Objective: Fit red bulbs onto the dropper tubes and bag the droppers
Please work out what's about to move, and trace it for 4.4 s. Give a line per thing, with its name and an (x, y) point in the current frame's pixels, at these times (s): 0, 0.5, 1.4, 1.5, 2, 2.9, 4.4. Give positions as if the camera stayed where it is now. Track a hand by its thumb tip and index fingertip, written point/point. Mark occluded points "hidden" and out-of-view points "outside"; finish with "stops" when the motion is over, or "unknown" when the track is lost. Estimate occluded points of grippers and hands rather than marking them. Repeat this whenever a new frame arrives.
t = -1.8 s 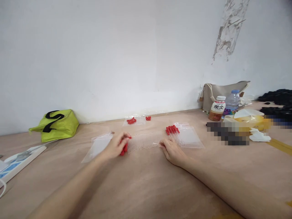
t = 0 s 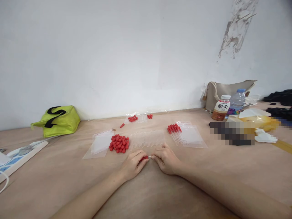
red rubber bulb: (145, 158) (154, 134) (170, 126) (171, 126) hidden hidden hidden
clear dropper tube: (151, 157) (162, 140) (174, 133) (174, 133) hidden hidden hidden
red rubber bulb: hidden hidden hidden hidden hidden (127, 126) (142, 155)
clear dropper tube: hidden hidden hidden hidden (165, 136) (167, 123) (150, 154)
left hand: (148, 159)/(148, 160) (142, 154)/(144, 149) (144, 159)/(146, 159) (144, 159)/(146, 159) (129, 134)/(129, 136) (127, 129)/(129, 122) (145, 157)/(147, 156)
right hand: (154, 156)/(154, 160) (164, 140)/(164, 144) (174, 130)/(175, 130) (173, 131)/(174, 130) (167, 133)/(168, 135) (167, 124)/(166, 126) (154, 156)/(151, 157)

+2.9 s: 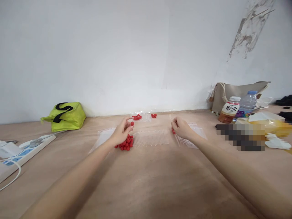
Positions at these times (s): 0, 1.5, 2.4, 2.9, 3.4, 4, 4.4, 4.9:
red rubber bulb: (132, 124) (146, 153) (148, 159) (153, 139) (171, 129) hidden hidden hidden
clear dropper tube: (172, 123) (155, 153) (155, 158) (161, 145) (174, 137) hidden hidden hidden
clear dropper tube: hidden hidden hidden hidden hidden (167, 136) (166, 131) (160, 145)
left hand: (132, 127)/(133, 121) (149, 156)/(151, 155) (151, 160)/(151, 162) (146, 156)/(147, 144) (147, 158)/(149, 157) (147, 158)/(149, 157) (142, 150)/(142, 151) (121, 131)/(120, 133)
right hand: (172, 124)/(171, 126) (159, 155)/(155, 156) (157, 157)/(158, 161) (165, 144)/(166, 147) (173, 132)/(174, 132) (171, 136)/(170, 136) (169, 131)/(169, 134) (167, 149)/(165, 149)

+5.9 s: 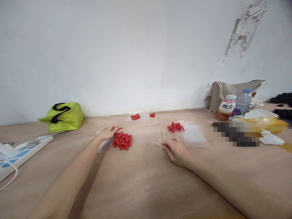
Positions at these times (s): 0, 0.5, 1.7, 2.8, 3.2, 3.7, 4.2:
red rubber bulb: (119, 129) (117, 128) (144, 149) (146, 157) (148, 159) (171, 116) (176, 124)
clear dropper tube: (158, 144) (159, 144) (154, 148) (154, 156) (154, 158) (176, 123) (180, 130)
left hand: (119, 128)/(117, 131) (117, 127)/(115, 130) (146, 152)/(147, 149) (150, 158)/(151, 160) (150, 161)/(152, 161) (147, 159)/(152, 156) (147, 160)/(146, 161)
right hand: (165, 147)/(163, 147) (165, 147)/(160, 142) (160, 152)/(157, 153) (160, 155)/(159, 158) (158, 157)/(159, 161) (176, 125)/(176, 129) (179, 129)/(180, 129)

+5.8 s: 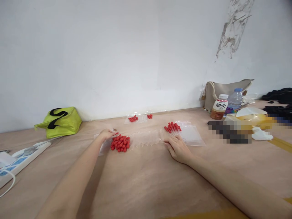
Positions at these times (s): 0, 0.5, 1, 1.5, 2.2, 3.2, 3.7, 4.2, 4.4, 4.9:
red rubber bulb: hidden (144, 147) (145, 148) (144, 150) (144, 156) (170, 127) hidden hidden hidden hidden
clear dropper tube: (163, 141) (171, 139) (153, 146) (151, 150) (151, 155) (173, 133) hidden hidden hidden hidden
right hand: (167, 144)/(164, 143) (171, 139)/(169, 137) (157, 148)/(155, 148) (156, 150)/(153, 152) (155, 154)/(155, 157) (172, 131)/(172, 131) (169, 131)/(171, 134) (163, 135)/(165, 135) (163, 135)/(164, 135) (164, 141)/(166, 143)

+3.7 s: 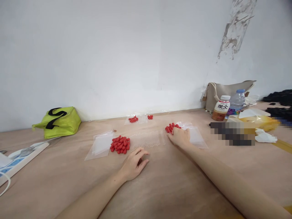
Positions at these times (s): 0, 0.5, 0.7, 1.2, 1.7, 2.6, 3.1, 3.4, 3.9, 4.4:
red rubber bulb: hidden hidden hidden hidden (128, 142) (143, 155) (144, 154) (144, 154) (146, 159) (146, 160)
clear dropper tube: hidden (162, 138) (162, 137) (161, 138) (158, 143) (155, 152) (154, 153) (153, 154) (154, 158) (153, 159)
left hand: (147, 160)/(150, 156) (145, 158)/(150, 159) (146, 158)/(150, 159) (131, 144)/(128, 143) (130, 141)/(129, 143) (145, 156)/(146, 156) (146, 155)/(147, 155) (147, 155)/(148, 156) (149, 159)/(149, 162) (150, 161)/(149, 164)
right hand: (170, 133)/(172, 135) (164, 136)/(166, 136) (164, 136)/(165, 136) (165, 142)/(167, 145) (163, 147)/(165, 149) (162, 153)/(159, 154) (161, 154)/(158, 156) (159, 156)/(157, 157) (160, 157)/(159, 159) (156, 158)/(158, 162)

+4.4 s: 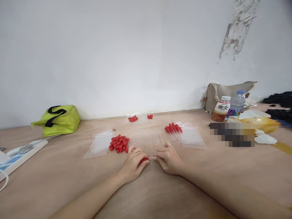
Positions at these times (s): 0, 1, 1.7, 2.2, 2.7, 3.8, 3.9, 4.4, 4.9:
red rubber bulb: (145, 159) (163, 127) (163, 130) stops
clear dropper tube: (152, 158) (167, 135) hidden hidden (166, 138) stops
red rubber bulb: hidden hidden hidden hidden (126, 138) (144, 159) (143, 159) (144, 155) (145, 155)
clear dropper tube: hidden hidden hidden (160, 132) (156, 150) (158, 146) (158, 145) (155, 151) (153, 155)
left hand: (149, 160)/(148, 163) (147, 159)/(144, 162) (146, 159)/(148, 160) (143, 153)/(142, 155) (130, 138)/(128, 138) (143, 163)/(145, 159) (145, 163)/(146, 154) (145, 156)/(147, 154) (146, 157)/(148, 158)
right hand: (155, 157)/(157, 162) (167, 133)/(167, 133) (163, 134)/(165, 137) (163, 133)/(165, 136) (163, 151)/(163, 152) (165, 149)/(161, 148) (165, 149)/(161, 148) (161, 153)/(156, 151) (160, 156)/(155, 156)

